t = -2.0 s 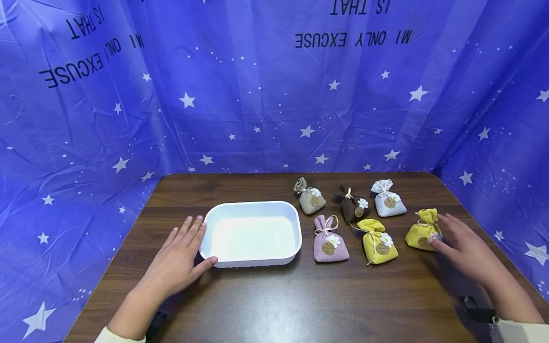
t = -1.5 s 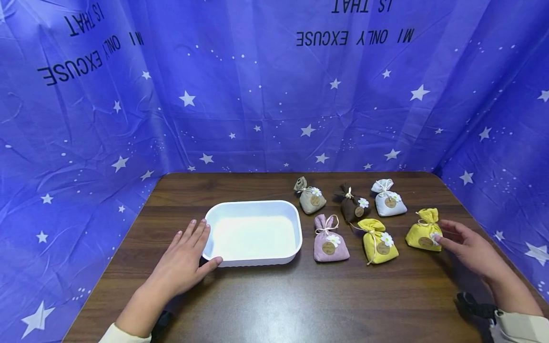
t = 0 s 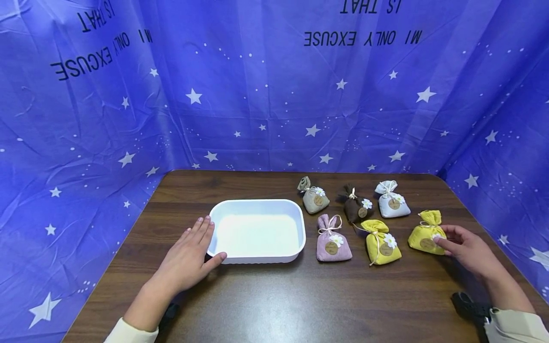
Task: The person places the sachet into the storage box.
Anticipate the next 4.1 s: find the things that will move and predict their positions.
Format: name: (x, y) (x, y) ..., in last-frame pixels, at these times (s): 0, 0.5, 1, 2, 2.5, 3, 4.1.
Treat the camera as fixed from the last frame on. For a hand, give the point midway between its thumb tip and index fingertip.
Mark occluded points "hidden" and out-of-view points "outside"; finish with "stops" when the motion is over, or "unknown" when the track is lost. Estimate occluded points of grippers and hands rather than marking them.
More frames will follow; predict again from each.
yellow sachet: (427, 235) (425, 230) (416, 222) (384, 207) (360, 203) (342, 201) (305, 201)
right hand: (438, 235) (435, 229) (428, 221) (394, 206) (370, 201) (349, 199) (310, 198)

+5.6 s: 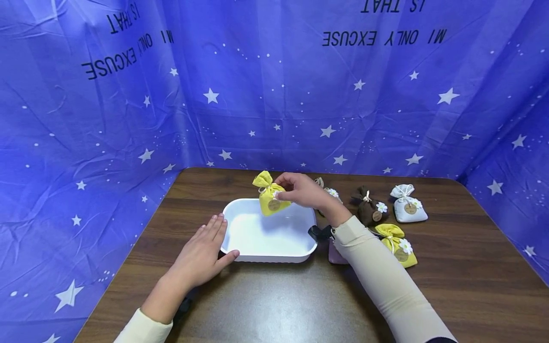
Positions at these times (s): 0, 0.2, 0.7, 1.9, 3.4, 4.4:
yellow sachet: (273, 196) (265, 199) (248, 210) (245, 220) stops
right hand: (275, 193) (268, 196) (250, 206) (246, 214) (286, 199) (347, 205)

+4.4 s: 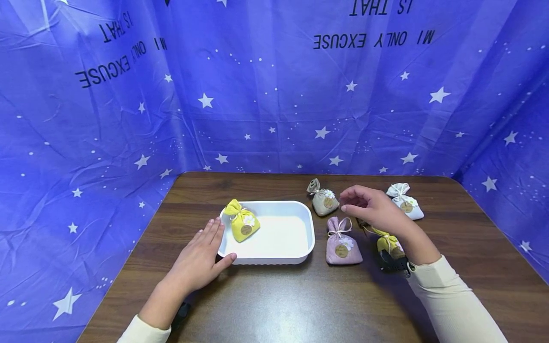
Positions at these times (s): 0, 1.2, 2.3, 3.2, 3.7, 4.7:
yellow sachet: (390, 247) (390, 247) (393, 248) (392, 248) (389, 244) (371, 221)
right hand: (342, 205) (402, 232) (398, 241) (398, 241) (396, 236) (378, 215)

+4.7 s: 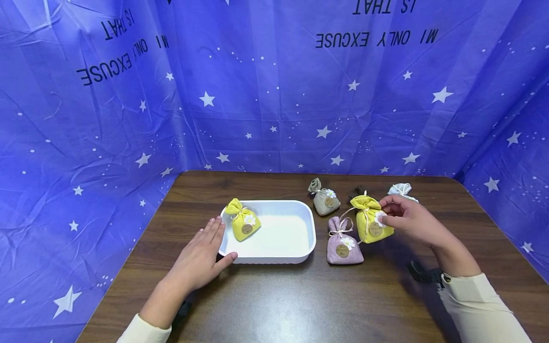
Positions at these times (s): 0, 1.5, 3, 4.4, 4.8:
yellow sachet: (372, 221) (324, 207) (276, 206) (270, 221) (270, 221)
right hand: (379, 215) (329, 200) (278, 198) (271, 206) (286, 200)

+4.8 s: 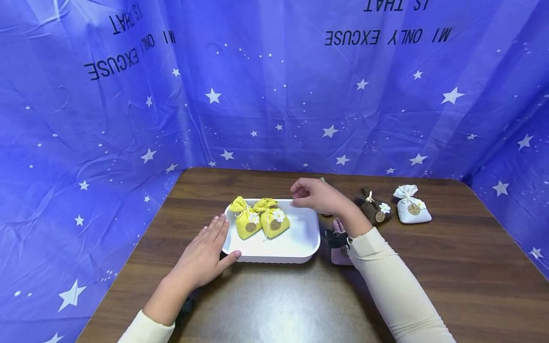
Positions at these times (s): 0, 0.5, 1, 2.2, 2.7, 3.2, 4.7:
pink sachet: (339, 246) (339, 246) (339, 246) (350, 247) (350, 247) (350, 247) (353, 231)
right hand: (292, 199) (326, 205) (347, 218) (352, 241) (352, 243) (351, 243) (359, 228)

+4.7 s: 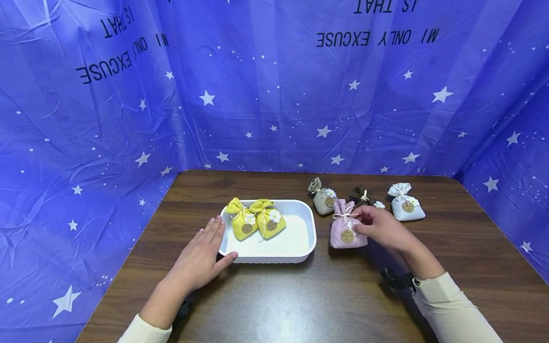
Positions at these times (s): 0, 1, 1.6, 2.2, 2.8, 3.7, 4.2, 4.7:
pink sachet: (347, 229) (337, 218) (326, 214) (315, 211) (306, 209) (293, 216) (290, 218) (290, 221)
right hand: (354, 227) (344, 216) (332, 211) (321, 208) (311, 205) (298, 211) stops

